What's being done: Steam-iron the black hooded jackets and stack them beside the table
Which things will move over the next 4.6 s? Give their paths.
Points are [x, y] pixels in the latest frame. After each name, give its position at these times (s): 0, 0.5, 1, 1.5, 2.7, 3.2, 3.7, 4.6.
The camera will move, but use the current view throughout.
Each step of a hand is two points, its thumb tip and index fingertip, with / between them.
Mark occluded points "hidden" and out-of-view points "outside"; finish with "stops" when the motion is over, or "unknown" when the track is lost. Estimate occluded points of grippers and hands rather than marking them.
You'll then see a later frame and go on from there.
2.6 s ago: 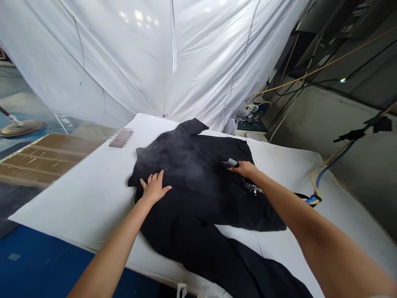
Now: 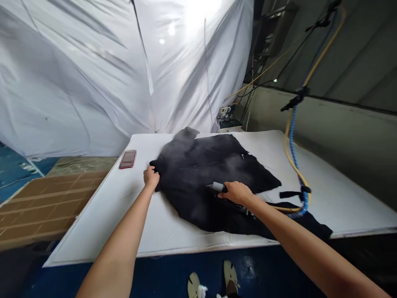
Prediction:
steam iron: [228, 199] [265, 181] [284, 182] [277, 174] [297, 177] stops
black hooded jacket: hidden [207, 181] [207, 181] [207, 181] [206, 170] [207, 168] [213, 181] [215, 178]
right hand: [219, 195]/[225, 191] [258, 170]/[263, 171] [284, 166]/[291, 169] [277, 161]/[279, 161] [241, 125]/[242, 125] [201, 165]/[205, 157] [216, 181]/[217, 181] [207, 150]/[211, 147]

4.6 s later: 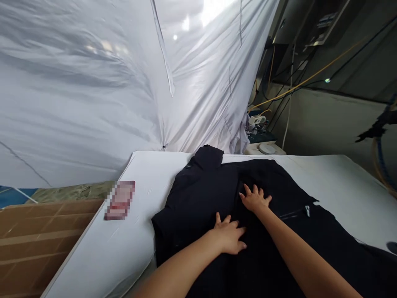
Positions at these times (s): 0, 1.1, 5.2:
steam iron: [393, 248] [393, 248] [276, 231]
black hooded jacket: [245, 228] [237, 240] [250, 259]
left hand: [244, 237]/[247, 226] [192, 182]/[191, 175] [187, 211]/[190, 213]

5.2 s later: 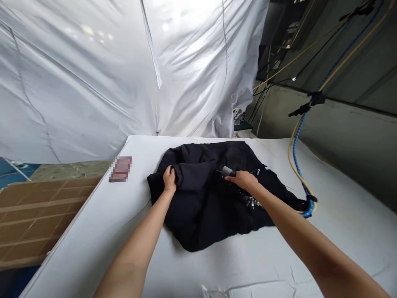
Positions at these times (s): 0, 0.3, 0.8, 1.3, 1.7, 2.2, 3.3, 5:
steam iron: [239, 185] [252, 195] [258, 180] [228, 173] [196, 155] [193, 174] [322, 208] [312, 206]
black hooded jacket: [214, 192] [221, 195] [221, 196] [215, 192] [212, 191] [217, 194] [217, 194] [211, 191]
left hand: [174, 168]/[176, 169] [205, 166]/[209, 166] [220, 183]/[227, 183] [171, 164]/[175, 157] [163, 154]/[164, 149] [153, 152]/[154, 146] [253, 207]/[243, 185] unknown
right hand: [224, 177]/[235, 179] [238, 185]/[248, 187] [243, 171]/[250, 170] [218, 162]/[226, 165] [188, 149]/[197, 150] [180, 168]/[189, 165] [317, 187]/[325, 195] [248, 204]/[263, 199]

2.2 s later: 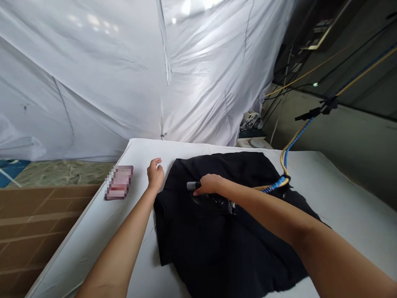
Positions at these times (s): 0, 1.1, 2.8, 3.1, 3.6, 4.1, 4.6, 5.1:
steam iron: [208, 197] [368, 253] [357, 250] stops
black hooded jacket: [233, 223] [233, 223] [226, 214] [241, 245] hidden hidden hidden hidden
left hand: [159, 166]/[161, 159] [286, 250]/[268, 215] unknown
right hand: [193, 192]/[202, 186] [364, 226]/[370, 235] [278, 244]/[296, 237] [296, 248]/[315, 228] unknown

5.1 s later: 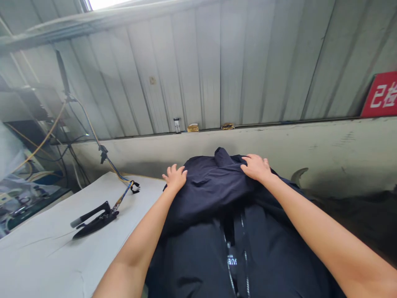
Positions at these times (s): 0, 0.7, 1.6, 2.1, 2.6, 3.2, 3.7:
black hooded jacket: [230, 215] [234, 221] [219, 202] [219, 202] hidden hidden hidden
left hand: [185, 172]/[184, 169] [207, 172]/[206, 172] [200, 193]/[200, 183] [183, 190]/[187, 186] outside unknown
right hand: [240, 165]/[244, 159] [252, 172]/[252, 171] [241, 188]/[242, 180] unknown

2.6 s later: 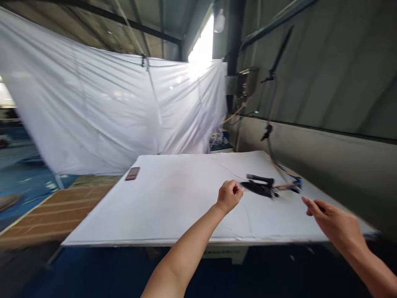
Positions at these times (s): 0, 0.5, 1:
left hand: [242, 188]/[240, 192] [115, 197]/[113, 204] outside
right hand: [302, 198]/[308, 214] [156, 178]/[161, 185] unknown

